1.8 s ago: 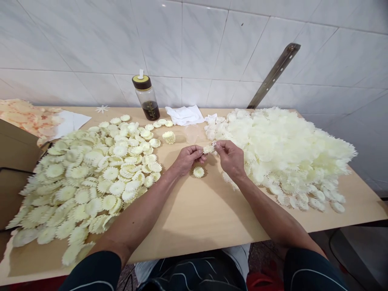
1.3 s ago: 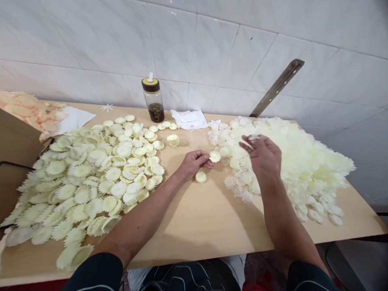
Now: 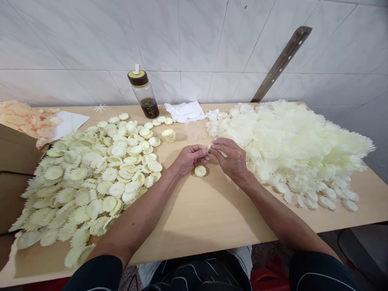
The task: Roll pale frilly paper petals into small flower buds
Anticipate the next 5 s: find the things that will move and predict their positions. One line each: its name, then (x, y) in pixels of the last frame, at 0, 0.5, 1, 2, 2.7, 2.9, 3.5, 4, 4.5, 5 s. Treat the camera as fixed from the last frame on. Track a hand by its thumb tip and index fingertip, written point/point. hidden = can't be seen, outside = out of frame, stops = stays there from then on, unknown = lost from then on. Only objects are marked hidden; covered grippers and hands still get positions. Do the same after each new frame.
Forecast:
thin white frilly petal: hidden hidden hidden hidden hidden hidden hidden hidden (216, 144) (230, 137)
right hand: (213, 149)/(209, 149) (215, 147)/(213, 151) (255, 123)/(250, 127) (245, 133)/(239, 130) (221, 147)/(217, 145) (216, 150)/(213, 145) (211, 150)/(210, 148) (211, 150)/(212, 151) (222, 137)/(222, 143) (231, 136)/(231, 136)

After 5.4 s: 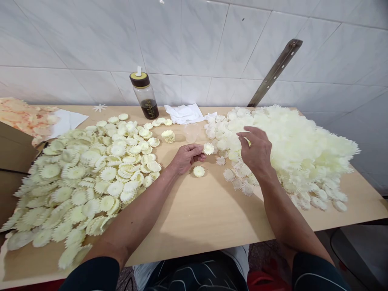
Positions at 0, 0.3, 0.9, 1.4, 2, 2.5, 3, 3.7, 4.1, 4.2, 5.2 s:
thin white frilly petal: hidden hidden hidden hidden (239, 133) (224, 138) (222, 144) (224, 146) (225, 144) (225, 144) hidden
left hand: (204, 148)/(204, 151) (206, 149)/(206, 153) (207, 150)/(206, 151) (211, 152)/(205, 153) (206, 148)/(201, 150) (205, 147)/(202, 147) (205, 148)/(202, 148) stops
right hand: (239, 136)/(237, 134) (214, 149)/(212, 147) (210, 149)/(208, 147) (212, 149)/(209, 151) (236, 131)/(234, 137) (227, 140)/(224, 139) (224, 147)/(224, 138) (222, 147)/(224, 138) (223, 146)/(227, 137) (224, 146)/(226, 138) (216, 148)/(213, 145)

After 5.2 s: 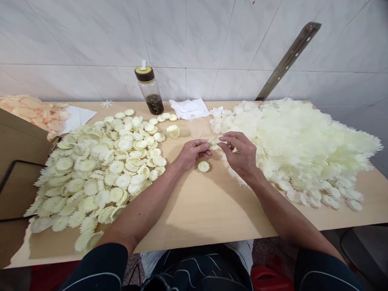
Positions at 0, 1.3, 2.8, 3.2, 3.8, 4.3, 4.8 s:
right hand: (221, 143)/(219, 140) (215, 145)/(215, 143) (215, 143)/(213, 145) (217, 143)/(216, 147) (241, 125)/(239, 132) (242, 132)/(237, 131) (244, 134)/(242, 132)

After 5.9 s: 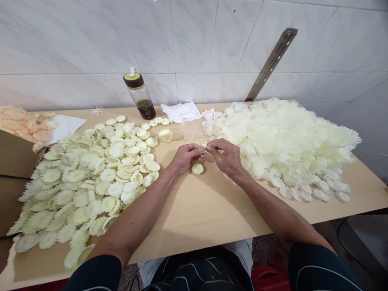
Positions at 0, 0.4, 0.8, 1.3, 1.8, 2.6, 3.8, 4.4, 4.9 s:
thin white frilly petal: hidden hidden (215, 144) (231, 134) hidden hidden hidden hidden hidden
left hand: (205, 149)/(203, 152) (206, 150)/(202, 152) (201, 146)/(198, 150) (200, 144)/(196, 147) (201, 146)/(199, 147) (204, 148)/(204, 150) stops
right hand: (208, 146)/(206, 150) (209, 147)/(207, 151) (218, 137)/(218, 140) (232, 134)/(230, 136) (230, 141)/(228, 143) (209, 147)/(207, 145) (212, 141)/(213, 143) (207, 147)/(205, 149) (215, 143)/(213, 146)

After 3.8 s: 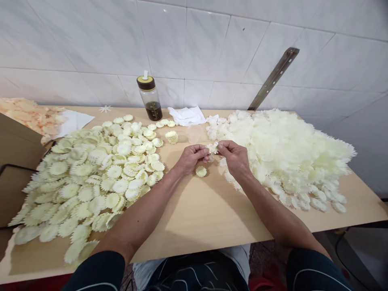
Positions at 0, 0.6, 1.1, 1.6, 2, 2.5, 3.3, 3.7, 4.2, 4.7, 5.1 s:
small stack of pale yellow frilly petals: (211, 150) (209, 153) (213, 151) (211, 153) (205, 149) (202, 153) (204, 156) stops
small clump of whitish frilly petals: hidden hidden (217, 147) (220, 150) (223, 153) (222, 154) (220, 158) (223, 158) (223, 159) (230, 154) (231, 152)
right hand: (218, 145)/(218, 147) (213, 151)/(211, 152) (220, 147)/(219, 149) unknown

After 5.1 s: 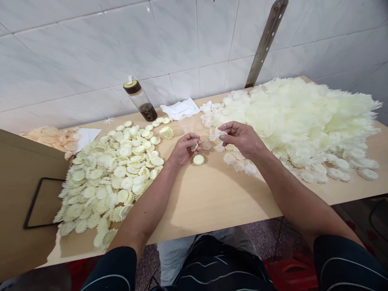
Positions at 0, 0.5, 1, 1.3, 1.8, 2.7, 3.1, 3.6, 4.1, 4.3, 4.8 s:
small clump of whitish frilly petals: (220, 134) (202, 141) (202, 139) (204, 141) (201, 140) (202, 136) (201, 139) stops
right hand: (219, 136)/(220, 130) (200, 142)/(202, 133) (201, 141)/(201, 134) (203, 139)/(204, 139) (201, 140)/(203, 144) (203, 132)/(208, 144) (202, 135)/(204, 144) (201, 138)/(201, 136) (201, 136)/(200, 136) (203, 136)/(201, 136) (203, 134)/(203, 139)

